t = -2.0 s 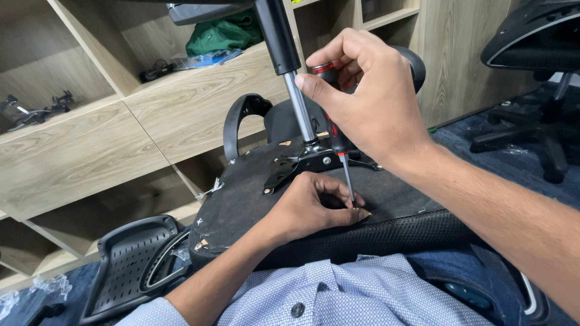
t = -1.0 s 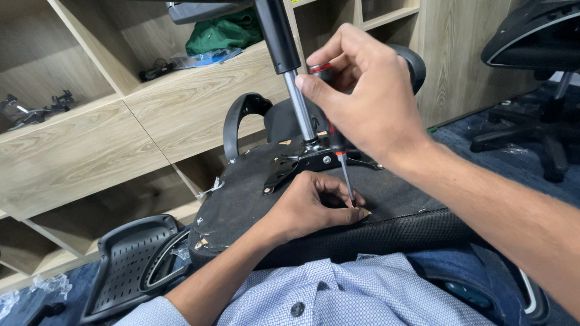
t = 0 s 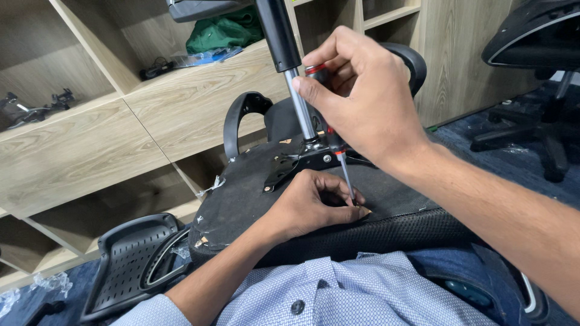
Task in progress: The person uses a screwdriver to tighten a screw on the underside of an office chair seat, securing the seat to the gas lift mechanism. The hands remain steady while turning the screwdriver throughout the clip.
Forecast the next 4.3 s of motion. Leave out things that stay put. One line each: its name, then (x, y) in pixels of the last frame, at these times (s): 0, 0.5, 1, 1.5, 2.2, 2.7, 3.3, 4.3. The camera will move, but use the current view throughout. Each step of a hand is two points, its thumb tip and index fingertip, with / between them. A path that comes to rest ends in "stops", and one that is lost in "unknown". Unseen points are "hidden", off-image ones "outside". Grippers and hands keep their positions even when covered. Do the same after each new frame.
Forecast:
red and black screwdriver: (333, 135) (336, 135) (337, 134) (335, 136) (334, 137) (335, 138) (340, 137) (345, 136)
right hand: (299, 83)/(312, 72) (303, 79)/(316, 70) (302, 76)/(317, 68) (301, 77)/(310, 72) (299, 75)/(304, 68) (299, 77)/(307, 67) (319, 76)/(319, 77) (315, 70)/(316, 69)

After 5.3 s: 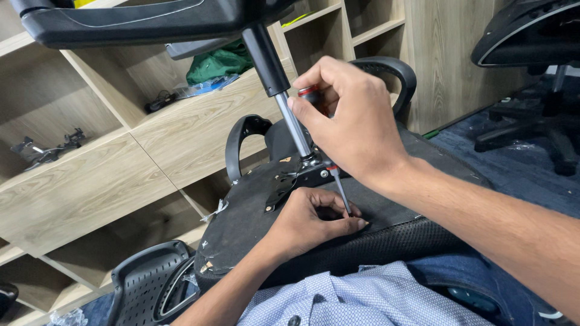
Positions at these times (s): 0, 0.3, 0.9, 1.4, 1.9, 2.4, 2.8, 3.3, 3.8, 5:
right hand: (294, 100)/(301, 94) (299, 100)/(297, 97) (288, 99)/(294, 92) (290, 105)/(296, 93) (290, 108)/(298, 100) (286, 107)/(299, 99) (287, 108)/(297, 99) (284, 111)/(299, 101) (290, 110)/(305, 99) (289, 104)/(291, 102)

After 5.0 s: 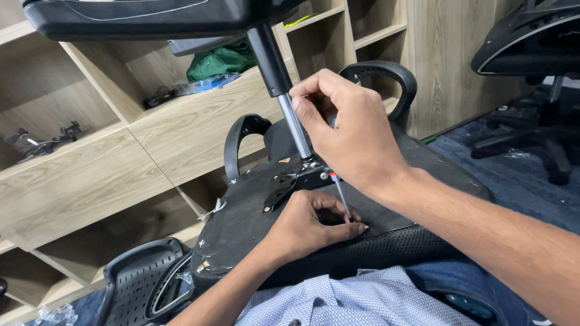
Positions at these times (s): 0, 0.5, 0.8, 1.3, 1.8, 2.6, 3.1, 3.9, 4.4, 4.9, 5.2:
right hand: (294, 104)/(296, 102) (295, 104)/(298, 99) (298, 93)/(308, 92) (296, 99)/(301, 96) (295, 99)/(297, 100) (293, 111)/(308, 103) (296, 104)/(313, 99) (295, 109)/(303, 91) (295, 110)/(298, 103) (302, 115)/(311, 97) (298, 106)/(292, 101)

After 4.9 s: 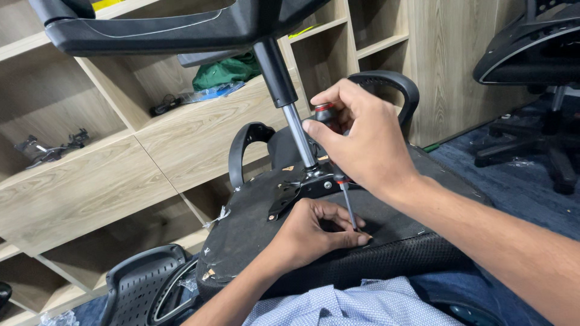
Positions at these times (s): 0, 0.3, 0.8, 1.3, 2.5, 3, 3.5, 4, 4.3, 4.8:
right hand: (308, 126)/(317, 109) (304, 118)/(298, 112) (311, 114)/(308, 115) (315, 110)/(314, 109) (305, 122)/(316, 111) (305, 122)/(318, 109) (302, 127)/(317, 113) (302, 123)/(315, 114) (308, 119)/(307, 116) (306, 120)/(304, 117)

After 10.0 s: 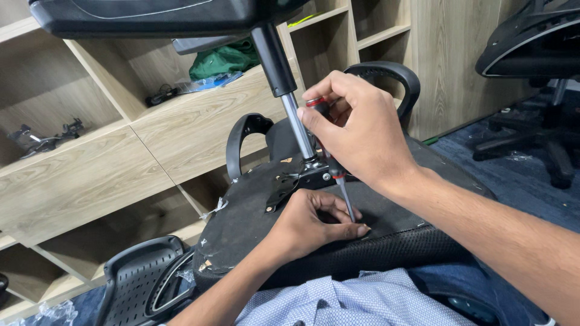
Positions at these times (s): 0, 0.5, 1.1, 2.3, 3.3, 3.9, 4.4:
right hand: (304, 113)/(310, 105) (305, 99)/(305, 89) (310, 102)/(311, 95) (308, 108)/(311, 94) (312, 103)/(308, 99) (314, 102)/(311, 97) (304, 104)/(312, 96)

